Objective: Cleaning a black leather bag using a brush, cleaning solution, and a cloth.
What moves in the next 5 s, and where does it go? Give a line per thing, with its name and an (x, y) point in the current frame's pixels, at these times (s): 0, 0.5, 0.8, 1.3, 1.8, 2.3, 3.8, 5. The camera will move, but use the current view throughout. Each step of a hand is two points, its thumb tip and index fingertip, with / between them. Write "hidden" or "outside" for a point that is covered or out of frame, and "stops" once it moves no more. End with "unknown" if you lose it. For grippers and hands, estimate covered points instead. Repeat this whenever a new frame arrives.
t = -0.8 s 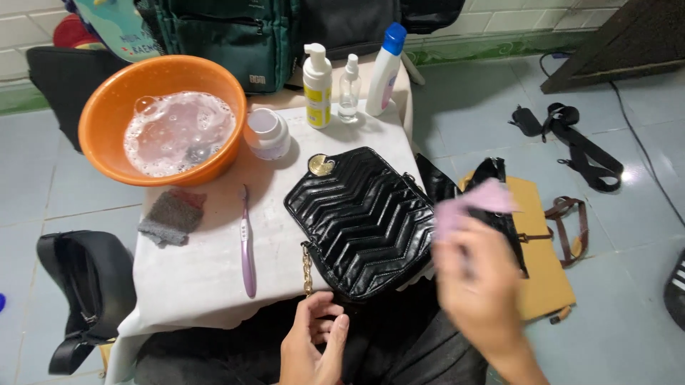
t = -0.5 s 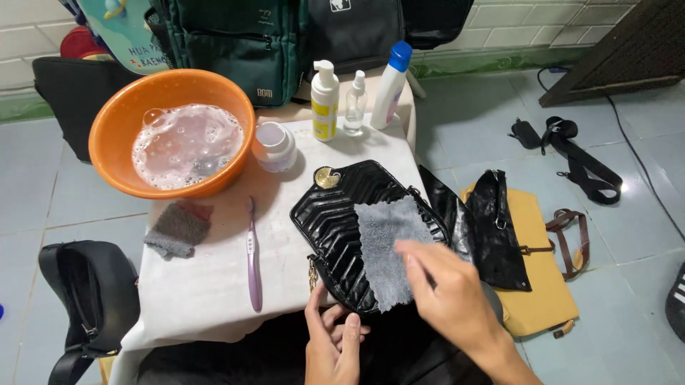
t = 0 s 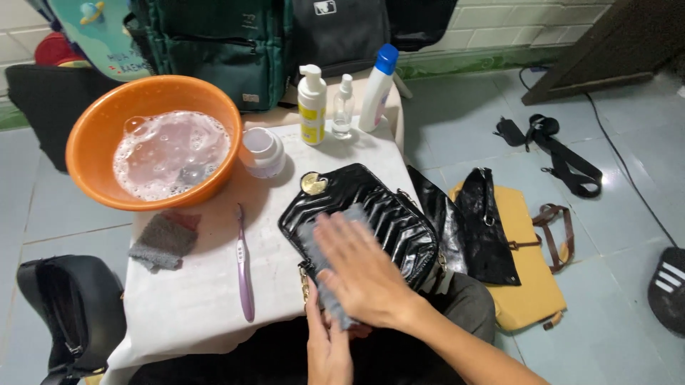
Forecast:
gray and pink cloth: (335, 262) (385, 219) (337, 213) (325, 284) (353, 320) (359, 228) (317, 361) (302, 374)
left hand: (339, 318)/(313, 283) (337, 309)/(310, 278) (339, 311)/(313, 278) (349, 315)/(327, 292) (362, 339)/(313, 281) (342, 312)/(308, 281) (333, 352)/(315, 317) (257, 384)/(272, 327)
right hand: (324, 269)/(321, 225) (374, 232)/(387, 187) (319, 217)/(336, 176) (327, 326)/(311, 275) (366, 354)/(351, 317) (378, 222)/(368, 211) (351, 351)/(336, 339) outside

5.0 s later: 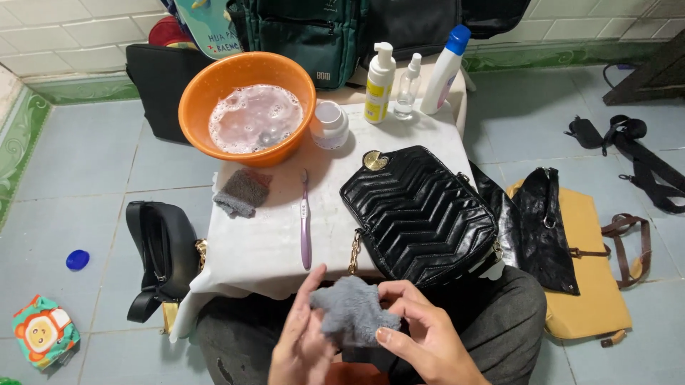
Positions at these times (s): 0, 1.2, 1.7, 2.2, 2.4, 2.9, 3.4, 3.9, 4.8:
gray and pink cloth: (354, 311) (334, 302) (330, 327) (318, 316) (319, 315) (314, 315) (315, 316) stops
left hand: (316, 312)/(330, 272) (318, 334)/(315, 314) (302, 311)/(307, 305) (294, 313)/(303, 283) (298, 312)/(306, 280) (298, 338)/(305, 283) (291, 318)/(306, 282) (295, 322)/(304, 287) (296, 357)/(286, 284)
right hand: (382, 337)/(383, 338) (369, 319)/(364, 301) (358, 304)/(351, 287) (345, 332)/(343, 308) (325, 353)/(314, 336) (332, 334)/(325, 329) (329, 354)/(319, 343) (341, 358)/(327, 343) (350, 306)/(338, 294)

